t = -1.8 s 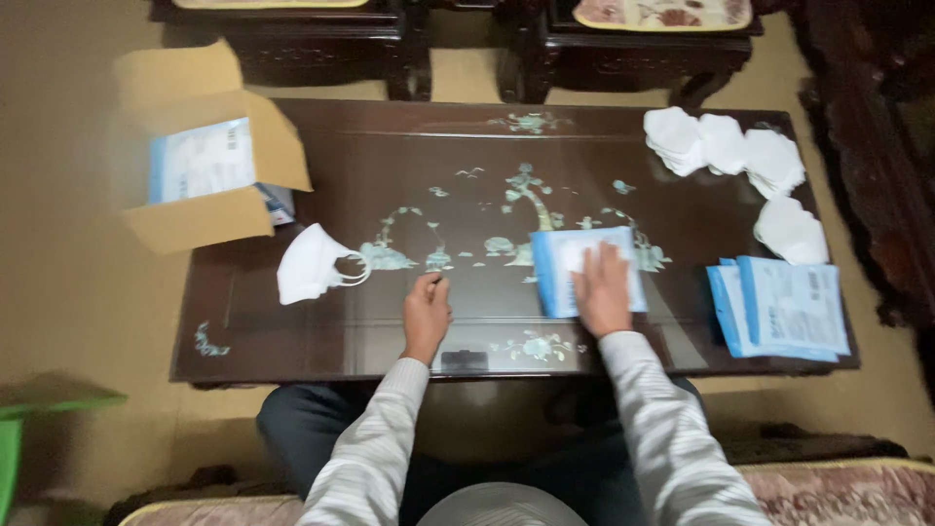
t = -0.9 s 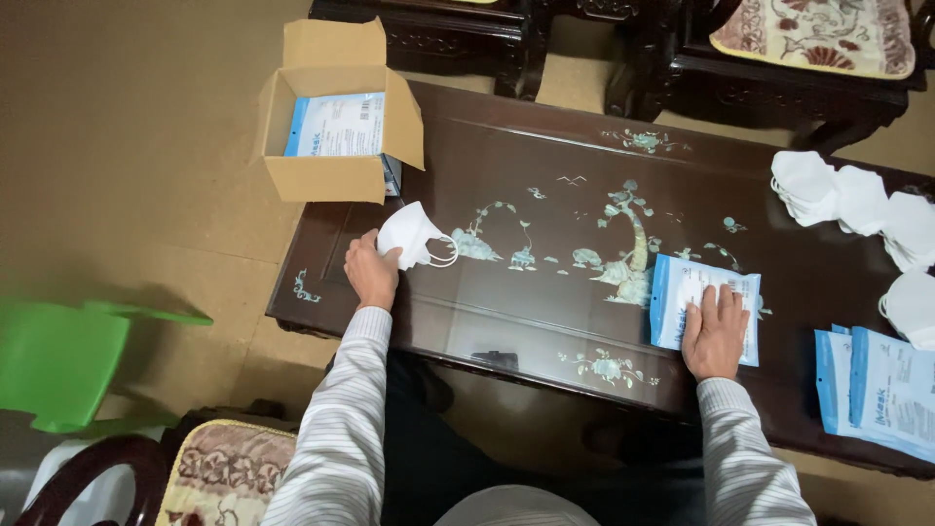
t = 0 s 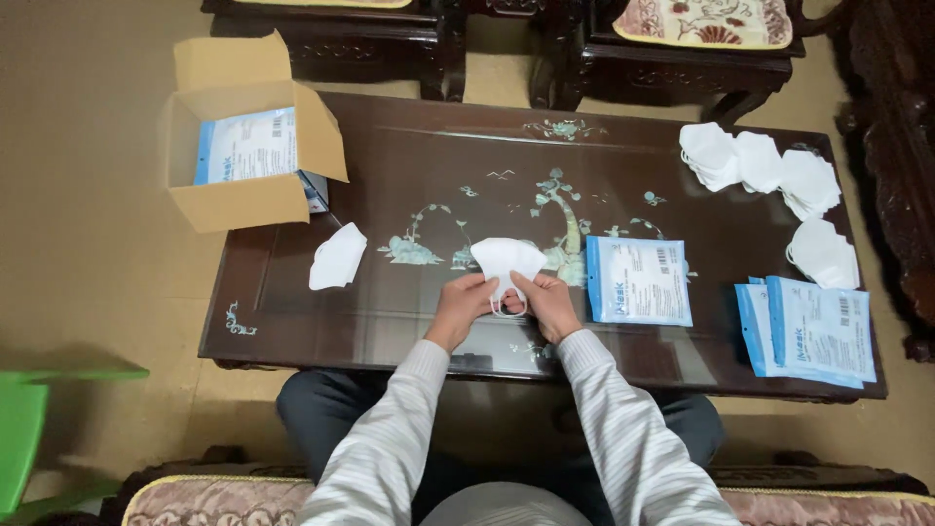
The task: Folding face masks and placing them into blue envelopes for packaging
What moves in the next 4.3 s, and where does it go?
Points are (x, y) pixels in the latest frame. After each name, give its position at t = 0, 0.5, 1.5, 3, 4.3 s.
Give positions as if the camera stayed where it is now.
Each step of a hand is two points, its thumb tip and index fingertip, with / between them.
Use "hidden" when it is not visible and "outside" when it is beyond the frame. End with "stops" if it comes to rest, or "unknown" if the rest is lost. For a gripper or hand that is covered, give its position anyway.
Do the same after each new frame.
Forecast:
blue mask envelope: (638, 281) (638, 281) (638, 281) (560, 277) (528, 284)
white face mask: (507, 262) (499, 267) (491, 285) (503, 279) (494, 292)
left hand: (500, 278)/(491, 278) (494, 276)/(489, 279) (492, 273)/(490, 273) (497, 274)/(494, 278) (474, 271)/(485, 280)
right hand: (510, 275)/(509, 280) (508, 283)/(507, 284) (515, 280)/(519, 275) (535, 291)/(541, 287) (511, 299)/(520, 290)

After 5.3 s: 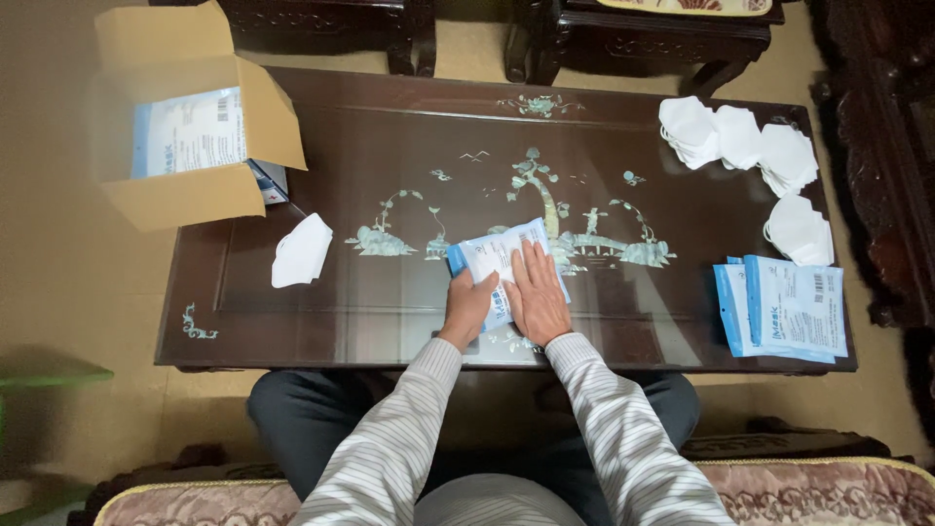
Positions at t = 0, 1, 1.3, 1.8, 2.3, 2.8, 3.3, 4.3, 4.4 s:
blue mask envelope: (508, 273) (508, 275) (510, 276) (614, 262) stops
white face mask: (301, 251) (301, 251) (301, 251) (301, 251) (306, 247) (306, 247) (331, 240) (479, 254) (480, 254)
left hand: (506, 269)/(494, 264) (489, 281)/(476, 277) (444, 271)/(437, 265) (447, 271)/(445, 266) (307, 263)/(278, 255) (309, 265)/(274, 259) (319, 254)/(313, 248) (482, 272)/(482, 269) (479, 272)/(482, 271)
right hand: (504, 284)/(512, 251) (497, 289)/(508, 252) (496, 288)/(511, 253) (604, 270)/(619, 244) (602, 266)/(619, 241) (600, 266)/(618, 242) (604, 264)/(638, 238) (488, 272)/(486, 279) (490, 273)/(486, 278)

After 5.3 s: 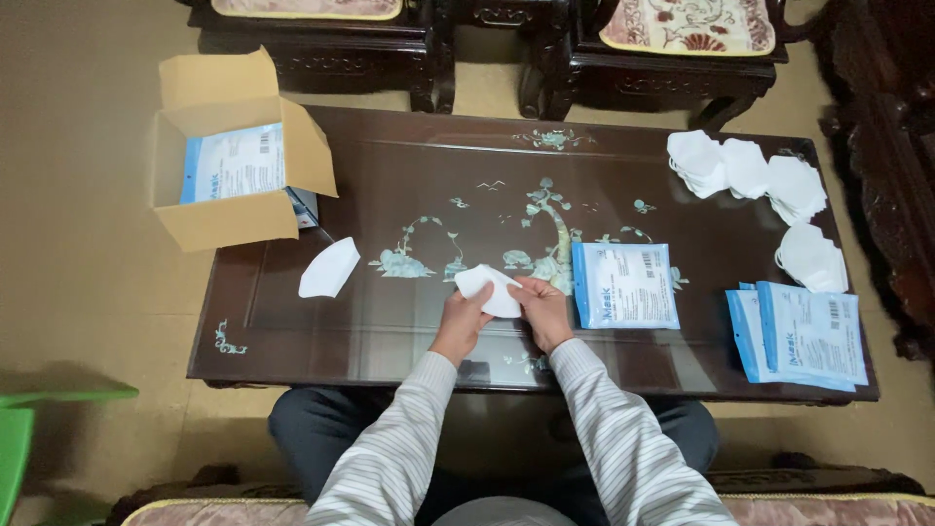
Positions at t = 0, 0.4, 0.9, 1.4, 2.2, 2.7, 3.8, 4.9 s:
blue mask envelope: (624, 285) (623, 285) (622, 284) (552, 291) (532, 296) (532, 295) (532, 298) (601, 287)
white face mask: (329, 267) (329, 267) (329, 267) (329, 267) (329, 267) (329, 267) (329, 267) (455, 280)
left hand: (493, 281)/(486, 280) (489, 285)/(484, 286) (495, 286)/(487, 286) (505, 297)/(501, 297) (531, 289)/(517, 291) (529, 291)/(520, 289) (496, 287)/(479, 282) (435, 283)/(426, 275)
right hand: (508, 287)/(516, 280) (583, 277)/(600, 264) (593, 287)/(597, 288) (530, 305)/(534, 303) (534, 302)/(548, 269) (531, 304)/(539, 272) (520, 306)/(534, 273) (540, 282)/(543, 262)

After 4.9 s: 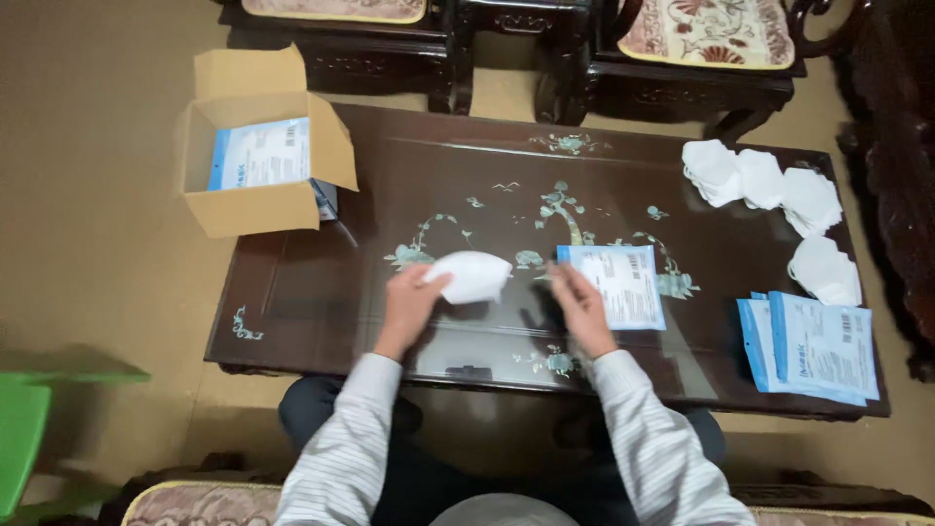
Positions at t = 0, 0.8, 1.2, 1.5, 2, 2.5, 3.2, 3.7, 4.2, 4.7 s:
blue mask envelope: (611, 286) (611, 286) (611, 286) (611, 286) (611, 287) (610, 287) (551, 295) stops
white face mask: (469, 276) (507, 277) (505, 282) (504, 305) (504, 295) (505, 296) (510, 295) (525, 297) hidden hidden
left hand: (449, 278)/(440, 269) (501, 292)/(498, 293) (498, 298)/(499, 296) (481, 278)/(491, 279) (503, 286)/(498, 285) (502, 286)/(502, 286) (517, 303)/(517, 305) (528, 258)/(543, 275) (563, 282)/(550, 289) (539, 287)/(537, 286)
right hand: (553, 280)/(556, 261) (515, 294)/(513, 297) (520, 294)/(517, 294) (519, 295)/(524, 288) (573, 279)/(586, 265) (578, 291)/(585, 291) (523, 307)/(529, 307) (557, 300)/(572, 271) (553, 301)/(568, 270) (551, 300)/(561, 270)

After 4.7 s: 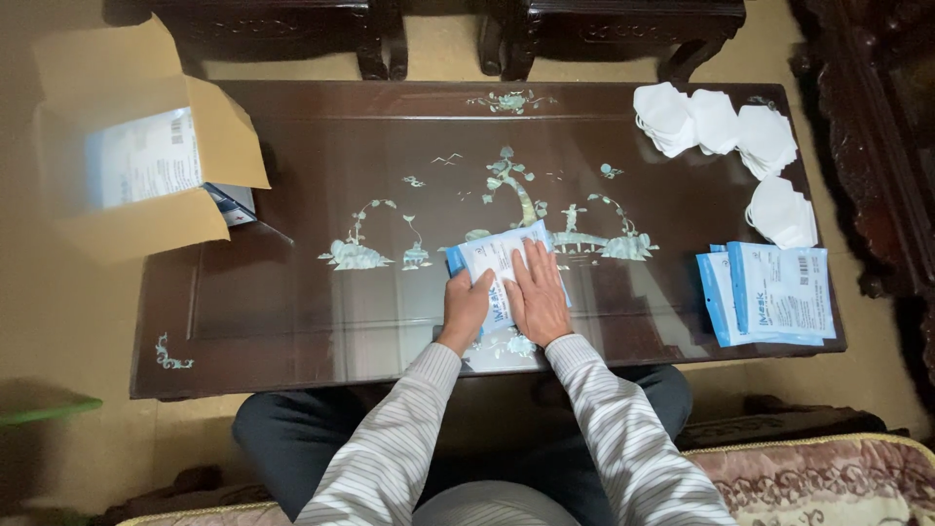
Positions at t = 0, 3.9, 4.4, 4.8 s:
blue mask envelope: (505, 275) hidden (123, 148) (123, 148)
stack of white face masks: (782, 213) (756, 217) (519, 218) (368, 235)
left hand: (493, 271)/(492, 267) (377, 287)/(355, 258) (453, 263)/(411, 229) (374, 249)/(357, 247)
right hand: (506, 283)/(513, 250) (740, 226)/(775, 212) (523, 215)/(522, 209) (467, 264)/(490, 238)

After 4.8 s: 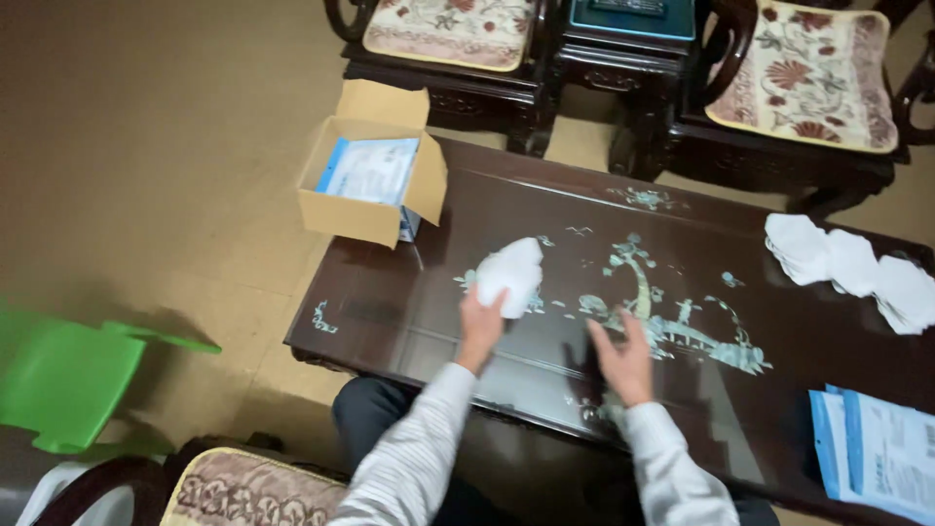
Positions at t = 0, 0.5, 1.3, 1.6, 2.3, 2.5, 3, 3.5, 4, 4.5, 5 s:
stack of white face masks: (510, 276) (428, 267) stops
white face mask: hidden hidden (547, 314) (580, 312) (577, 316) (574, 347) (559, 326) (566, 329) (566, 332) (569, 335) (581, 353)
blue mask envelope: (894, 450) (894, 450) (894, 450) (894, 450) (894, 450) (894, 450) (894, 450) (903, 463) (725, 344) (680, 343) (640, 342)
left hand: (509, 289)/(493, 284) (426, 282)/(404, 269) (531, 309)/(520, 313) (571, 322)/(566, 322) (566, 331)/(566, 328) (567, 350)/(568, 329) (569, 330)/(562, 320) (568, 323)/(560, 319) (567, 323)/(561, 320) (570, 325)/(563, 321) (586, 346)/(575, 346)
right hand: (588, 325)/(612, 310) (641, 357)/(672, 344) (628, 333)/(638, 324) (582, 325)/(582, 333) (586, 336)/(583, 332) (602, 328)/(591, 328) (624, 343)/(633, 335) (835, 460)/(853, 461) (692, 364)/(694, 363) (633, 347)/(651, 337) (616, 354)/(619, 359)

